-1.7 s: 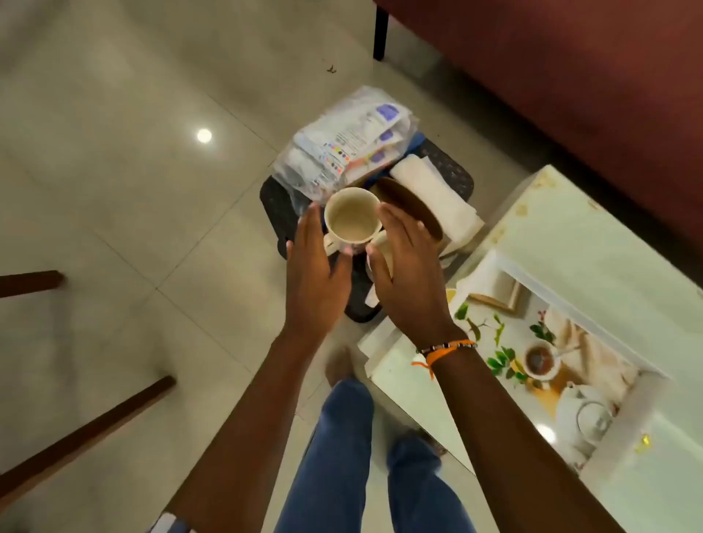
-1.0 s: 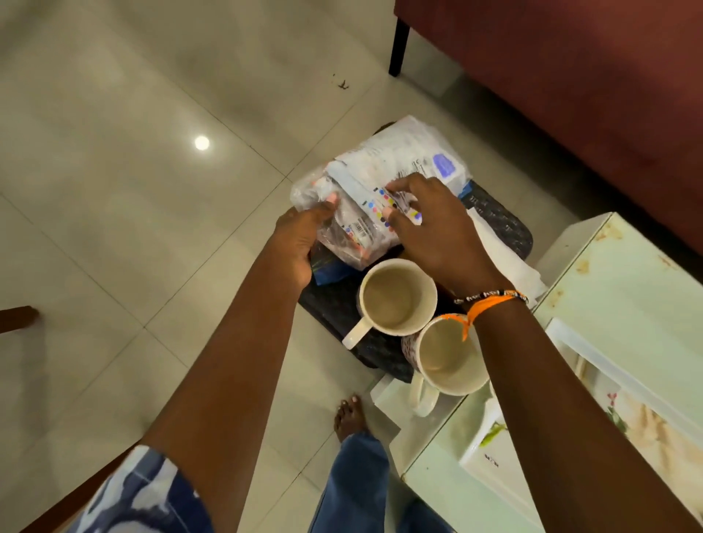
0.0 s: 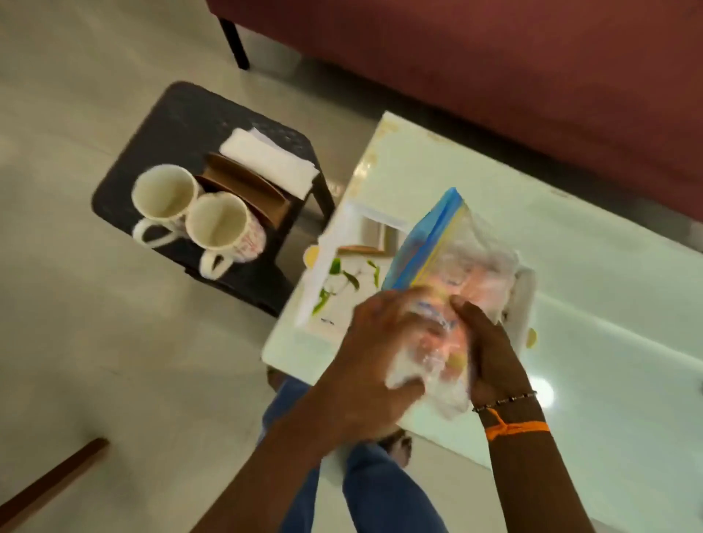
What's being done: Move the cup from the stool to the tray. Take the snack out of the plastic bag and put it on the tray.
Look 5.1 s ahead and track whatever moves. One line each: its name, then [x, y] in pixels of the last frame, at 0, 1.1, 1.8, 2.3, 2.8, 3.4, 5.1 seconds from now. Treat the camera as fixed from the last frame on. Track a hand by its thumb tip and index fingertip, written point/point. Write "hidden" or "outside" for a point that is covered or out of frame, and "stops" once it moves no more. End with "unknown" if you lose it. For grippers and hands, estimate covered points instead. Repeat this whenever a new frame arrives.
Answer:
clear zip bag with blue seal: [453, 291] [472, 433] [454, 476] [453, 495] [500, 469] [522, 455] [505, 450]
left hand: [420, 378]/[451, 340] [470, 420]/[476, 431] [391, 414]/[373, 481] [416, 434]/[394, 498] [452, 420]/[431, 470] [486, 415]/[491, 458] [470, 414]/[476, 443]
right hand: [450, 300]/[433, 288] [471, 401]/[454, 378] [399, 414]/[385, 402] unknown

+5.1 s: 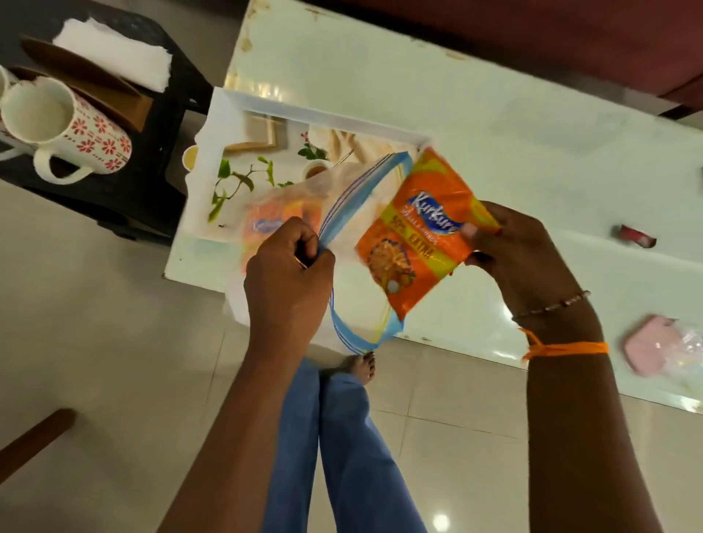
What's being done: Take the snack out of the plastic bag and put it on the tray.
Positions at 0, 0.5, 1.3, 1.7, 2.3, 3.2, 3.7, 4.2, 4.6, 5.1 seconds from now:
clear zip bag with blue seal: [324, 253] [351, 245] [332, 241] [305, 268] [175, 293] [233, 242] [198, 244] [168, 273] [184, 257] [200, 270]
orange Kurkure snack packet: [423, 231] [431, 201] [441, 163] [439, 168] stops
orange Kurkure snack packet: hidden hidden hidden hidden hidden [181, 251] [181, 251] [162, 278] [289, 247] [344, 248]
left hand: [321, 248]/[311, 262] [330, 248]/[328, 256] [291, 241]/[280, 255] [252, 240]/[235, 260] [177, 278]/[146, 298] [225, 236]/[211, 279] [209, 251]/[194, 291] [206, 296]/[182, 326] [206, 288]/[184, 306] [181, 298]/[166, 312]

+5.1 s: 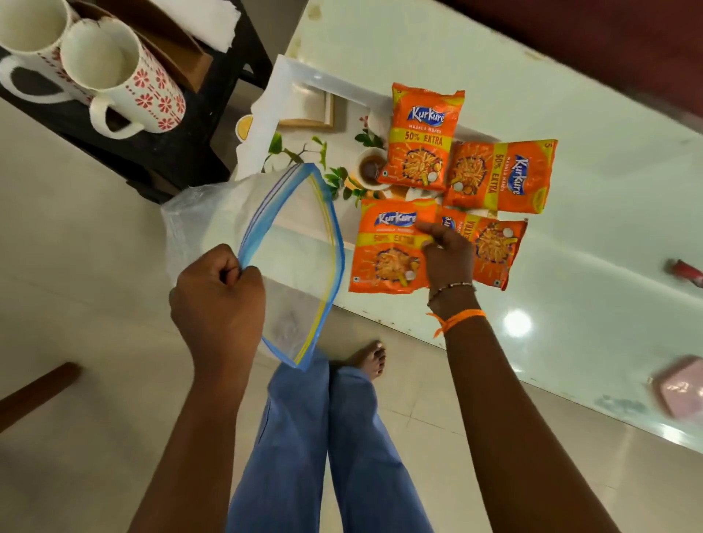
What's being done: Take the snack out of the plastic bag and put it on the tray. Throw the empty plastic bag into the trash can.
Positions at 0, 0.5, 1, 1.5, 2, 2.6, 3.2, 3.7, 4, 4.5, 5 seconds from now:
clear zip bag with blue seal: [264, 253] [287, 247] [296, 229] [325, 207] [431, 313] [565, 454] [699, 514] outside outside outside outside
orange Kurkure snack packet: [422, 137] [423, 133] [434, 125] stops
left hand: [240, 280]/[228, 295] [277, 276]/[271, 294] [305, 250]/[295, 272] [293, 210]/[284, 204] [388, 266]/[396, 263] [551, 416]/[591, 361] outside/[696, 516] outside outside outside outside
right hand: [429, 247]/[417, 226] [405, 201]/[392, 184] [410, 264]/[388, 245] [352, 270]/[344, 263] [548, 277]/[504, 268] [604, 519]/[639, 482] outside outside outside outside outside

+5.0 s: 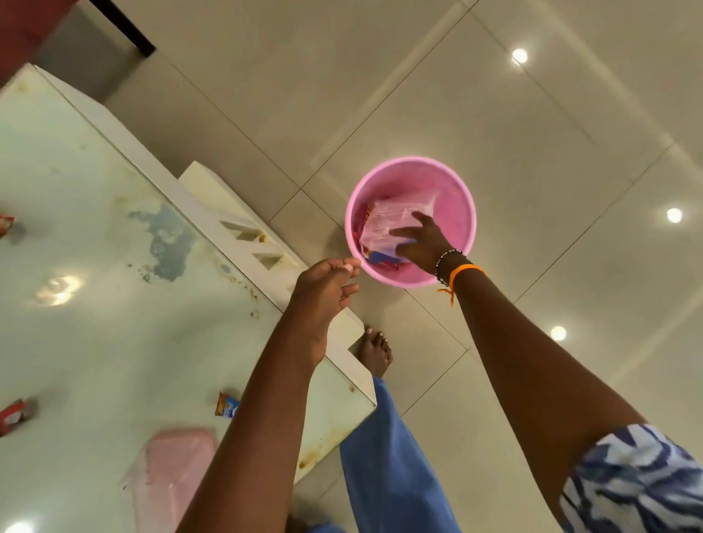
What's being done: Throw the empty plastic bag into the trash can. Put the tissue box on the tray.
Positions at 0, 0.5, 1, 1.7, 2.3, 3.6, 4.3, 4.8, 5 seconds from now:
left hand: [348, 264]/[361, 260] [266, 421]/[276, 419] outside outside outside outside outside outside outside
right hand: [393, 250]/[392, 235] [310, 365]/[284, 358] outside outside outside outside outside outside outside

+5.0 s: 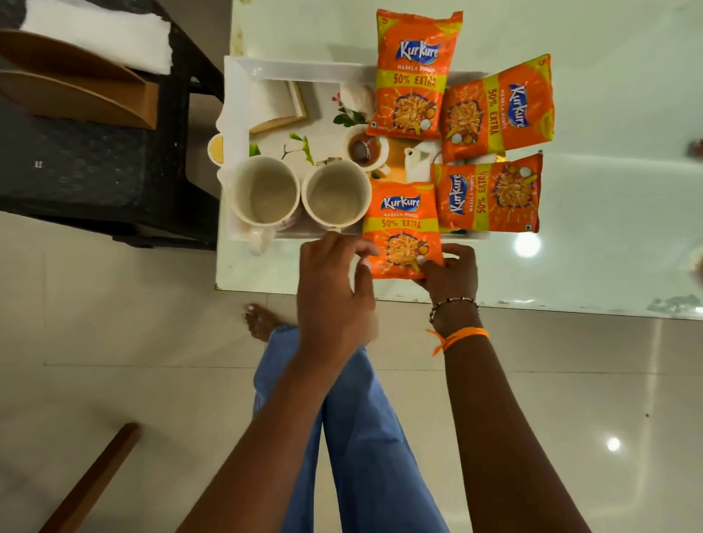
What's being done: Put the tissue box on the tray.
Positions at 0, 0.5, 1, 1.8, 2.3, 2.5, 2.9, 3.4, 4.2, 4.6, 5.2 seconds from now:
brown wooden tissue holder: [77, 81] [77, 81] [77, 81] [120, 82] [301, 132] [302, 140] [301, 142] stops
folded white tissues: [101, 33] [101, 33] [101, 33] [101, 33] [101, 33] [101, 33] [101, 33] [97, 30] [283, 121] [299, 126] [317, 136]
left hand: [363, 260]/[372, 252] [362, 235]/[376, 232] [76, 152]/[82, 133] [21, 96]/[26, 71] [240, 142]/[250, 130] [245, 149]/[256, 147] [244, 145]/[256, 147] [122, 94]/[141, 94] [219, 131]/[220, 123] [246, 142]/[247, 133] [266, 77]/[278, 65]
right hand: [415, 259]/[434, 249] [434, 220]/[443, 209] [165, 117]/[164, 110] [133, 88]/[137, 39] [326, 147]/[322, 104] [325, 156]/[323, 113] [321, 154]/[319, 116] [144, 47]/[163, 45] [316, 129]/[320, 110] [342, 126]/[347, 108] [417, 122]/[415, 105]

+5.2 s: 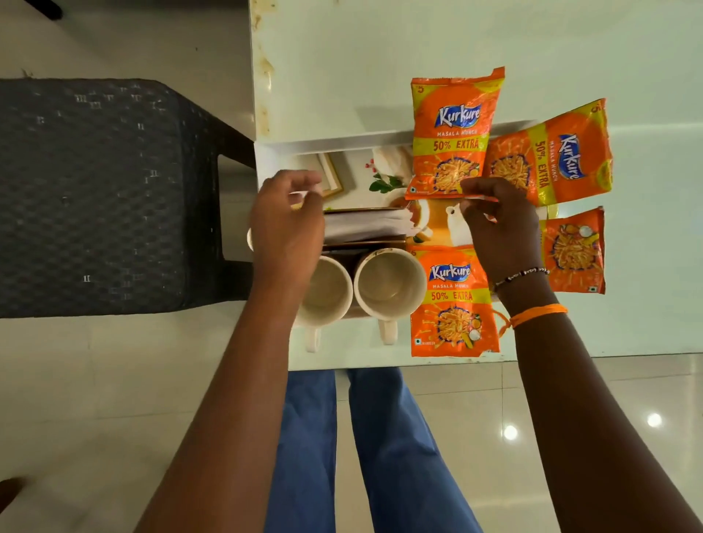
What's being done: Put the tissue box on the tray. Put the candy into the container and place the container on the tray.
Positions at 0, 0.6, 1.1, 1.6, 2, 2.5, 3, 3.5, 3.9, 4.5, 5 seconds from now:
orange Kurkure snack packet: [569, 252] [569, 252] [523, 259] [518, 247] outside stops
orange Kurkure snack packet: [454, 135] [458, 122] [468, 128] stops
orange Kurkure snack packet: [453, 301] [453, 301] [446, 294] [440, 280] [654, 229] stops
white printed serving tray: [401, 223] [401, 223] [401, 223] [401, 223] [401, 223] [400, 223] [431, 215] [608, 160] [627, 156] [637, 162] [637, 162]
left hand: [312, 185]/[322, 170] [446, 171]/[434, 126] [472, 357]/[493, 284] [471, 334]/[490, 269] [424, 371]/[439, 371] [289, 321]/[278, 297] [316, 312]/[305, 291] [479, 247]/[470, 228] [499, 233]/[491, 216] [619, 333]/[618, 320] outside
right hand: [468, 200]/[463, 181] [479, 190]/[487, 163] [566, 233]/[613, 205] [564, 219]/[603, 187] [573, 299]/[592, 288] [529, 293]/[535, 274] [558, 289]/[561, 271] outside outside outside outside

